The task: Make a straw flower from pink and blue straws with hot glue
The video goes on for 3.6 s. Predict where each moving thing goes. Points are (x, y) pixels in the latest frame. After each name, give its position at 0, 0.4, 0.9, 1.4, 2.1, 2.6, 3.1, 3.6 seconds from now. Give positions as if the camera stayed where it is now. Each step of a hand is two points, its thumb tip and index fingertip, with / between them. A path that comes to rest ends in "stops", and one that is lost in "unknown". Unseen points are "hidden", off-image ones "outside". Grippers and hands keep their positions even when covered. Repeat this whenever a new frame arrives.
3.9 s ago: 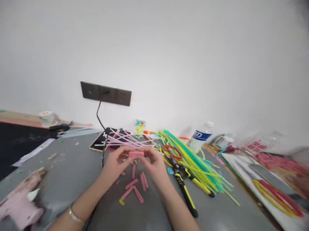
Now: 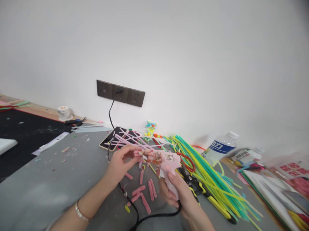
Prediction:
left hand: (139, 156)/(142, 152) (140, 156)/(142, 151) (139, 156)/(141, 151) (138, 154)/(139, 150) (137, 151)/(137, 148) (137, 151)/(137, 148) (139, 154)/(140, 150) (138, 153)/(139, 150)
right hand: (168, 172)/(160, 179) (167, 173)/(161, 181) (168, 174)/(164, 183) (169, 173)/(166, 182) (169, 172)/(168, 181) (171, 170)/(164, 176) (167, 172)/(164, 185) (162, 174)/(166, 188)

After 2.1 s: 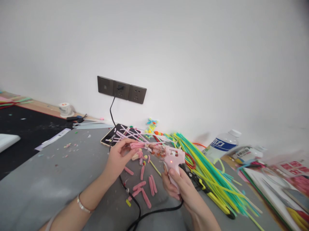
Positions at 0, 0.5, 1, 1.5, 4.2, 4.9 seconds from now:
pink hot glue gun: (171, 157) (171, 157) (168, 160) (168, 161) (55, 171) (55, 171)
bundle of short pink straws: (137, 146) (137, 146) (137, 148) (137, 147) (146, 155) (146, 154)
short pink straw piece: (151, 186) (151, 186) (151, 186) (151, 186) (151, 186) (160, 171)
left hand: (137, 148)/(137, 144) (138, 147)/(138, 144) (139, 150)/(140, 146) (138, 149)/(139, 146) (146, 157)/(145, 153) (146, 156)/(145, 153)
right hand: (169, 168)/(168, 177) (171, 167)/(165, 172) (167, 168)/(164, 181) (163, 170)/(166, 184) unknown

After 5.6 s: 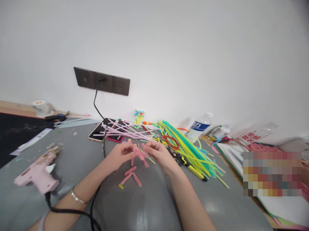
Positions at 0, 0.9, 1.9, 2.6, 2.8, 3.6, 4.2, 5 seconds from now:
short pink straw piece: (144, 150) (141, 152) (140, 154) (138, 145) (138, 145) (137, 145) (137, 145) hidden
left hand: (140, 152)/(141, 155) (140, 154)/(141, 157) (139, 153)/(140, 154) (136, 148)/(138, 144) (137, 150)/(137, 143) (134, 148)/(137, 145) (134, 148)/(136, 145) (134, 147)/(134, 147)
right hand: (143, 147)/(147, 152) (140, 148)/(145, 153) (138, 149)/(142, 153) (139, 148)/(140, 144) (139, 148)/(140, 145) (138, 149)/(139, 146) stops

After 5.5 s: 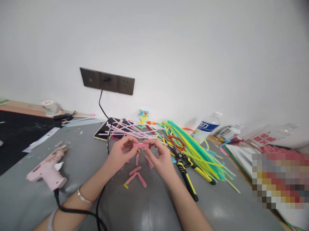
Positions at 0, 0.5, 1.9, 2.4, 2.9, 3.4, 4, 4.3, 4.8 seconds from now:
left hand: (138, 146)/(137, 145) (140, 146)/(140, 144) (140, 147)/(140, 148) (140, 147)/(140, 147) (141, 147)/(139, 148) (138, 144)/(140, 144) (141, 148)/(140, 147) (140, 148)/(140, 148) (144, 150)/(145, 150)

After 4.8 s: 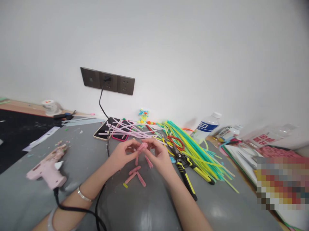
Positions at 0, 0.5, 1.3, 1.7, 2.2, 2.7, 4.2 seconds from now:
bundle of short pink straws: (142, 148) (146, 146) (144, 146) (141, 147) (142, 147) (141, 148) (142, 156)
left hand: (144, 150)/(144, 149) (141, 148)/(142, 144) (142, 149)/(141, 144) (141, 150)/(143, 145) (141, 148)/(142, 146) (140, 146)/(142, 145) (144, 155)/(137, 155)
right hand: (142, 148)/(141, 142) (146, 145)/(144, 147) (145, 145)/(146, 145) (142, 148)/(146, 146) (144, 146)/(143, 147) (144, 146)/(144, 148) (143, 147)/(140, 149)

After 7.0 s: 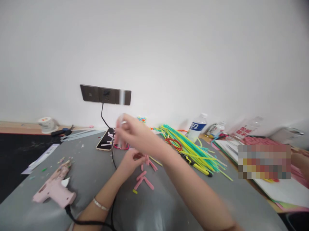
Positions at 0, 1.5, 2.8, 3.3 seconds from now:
pink hot glue gun: (55, 189) (55, 189) (55, 189) (50, 182)
bundle of short pink straws: hidden (151, 157) (146, 166) (146, 166)
translucent hot glue stick: (122, 116) (163, 144) hidden (26, 198)
right hand: (117, 131)/(119, 131) (157, 156)/(158, 152) unknown

